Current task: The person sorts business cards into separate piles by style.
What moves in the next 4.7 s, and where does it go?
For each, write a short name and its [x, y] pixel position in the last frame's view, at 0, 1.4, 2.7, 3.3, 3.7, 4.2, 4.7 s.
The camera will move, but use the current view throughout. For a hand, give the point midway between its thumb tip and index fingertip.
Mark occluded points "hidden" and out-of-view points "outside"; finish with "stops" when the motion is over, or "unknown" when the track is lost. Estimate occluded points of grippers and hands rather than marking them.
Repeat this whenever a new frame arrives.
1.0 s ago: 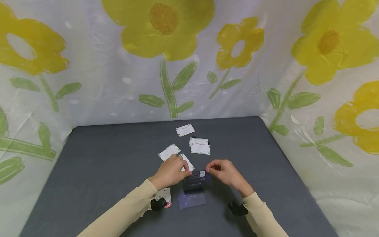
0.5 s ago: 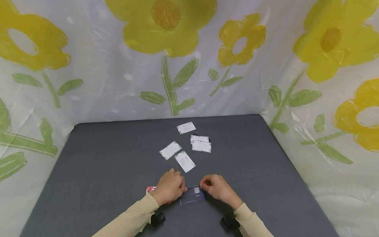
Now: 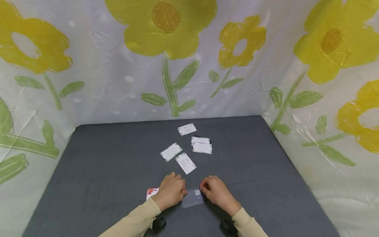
dark purple starry business card: hidden hidden [201, 139] [199, 141] [200, 139] [196, 190] [194, 198]
white business card with green leaf border: [200, 140] [200, 141] [200, 145] [201, 154] stops
left hand: [181, 191] [194, 139] [192, 140] [190, 137] [190, 137] [184, 183] [180, 193]
right hand: [198, 188] [198, 139] [201, 137] [202, 135] [202, 135] [200, 179] [195, 187]

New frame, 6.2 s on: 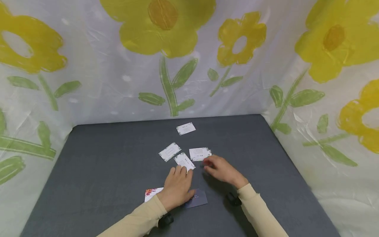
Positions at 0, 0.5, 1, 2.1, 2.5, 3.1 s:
white business card with green leaf border: [199, 154] [199, 154] [200, 153] [226, 187] [226, 192] [224, 193]
left hand: [190, 180] [189, 152] [188, 151] [212, 181] [211, 186] [210, 186]
right hand: [199, 166] [199, 152] [201, 149] [226, 177] [225, 182] [224, 184]

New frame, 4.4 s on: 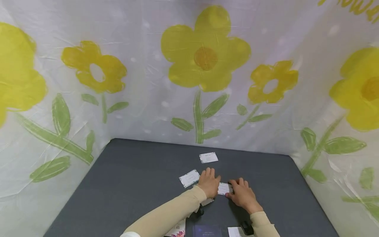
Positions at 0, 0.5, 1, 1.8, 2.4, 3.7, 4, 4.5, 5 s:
white business card with green leaf border: [224, 189] [225, 188] [242, 210] outside outside outside outside outside outside
left hand: [214, 181] [215, 184] [231, 203] [232, 230] [231, 231] [234, 236] outside outside [232, 224]
right hand: [223, 186] [225, 186] [242, 201] [243, 228] [242, 228] [243, 229] [243, 229] outside [240, 227]

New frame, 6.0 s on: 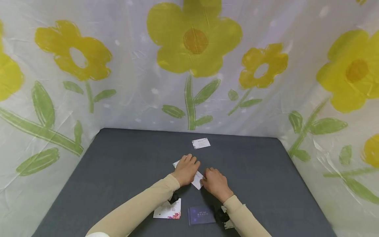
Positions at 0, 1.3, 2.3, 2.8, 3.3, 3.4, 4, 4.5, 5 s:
white business card with green leaf border: [198, 180] [235, 217] [237, 214] [238, 214] [233, 214] stops
white business card with green leaf border: [176, 164] [176, 164] [176, 164] [176, 164] [176, 164] [176, 164] [184, 161] [192, 156] [227, 181]
left hand: [191, 170] [223, 207] [226, 211] [226, 209] [194, 168] [185, 161] [176, 163] [183, 156] [213, 175]
right hand: [200, 179] [236, 208] [234, 210] [237, 210] [214, 167] [203, 160] [184, 159] [193, 153] [229, 175]

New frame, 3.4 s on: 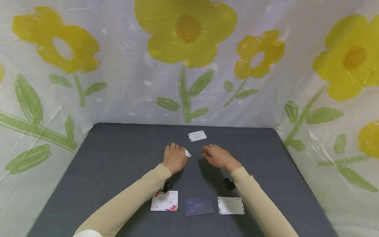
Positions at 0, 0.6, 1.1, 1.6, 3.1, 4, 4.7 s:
white business card with green leaf border: [186, 154] [178, 155] [186, 150] [222, 174] [232, 205] stops
left hand: [182, 155] [172, 157] [179, 150] [209, 168] [217, 198] [204, 154] [188, 137]
right hand: [199, 154] [181, 153] [189, 147] [225, 168] [233, 197] [215, 143] [199, 134]

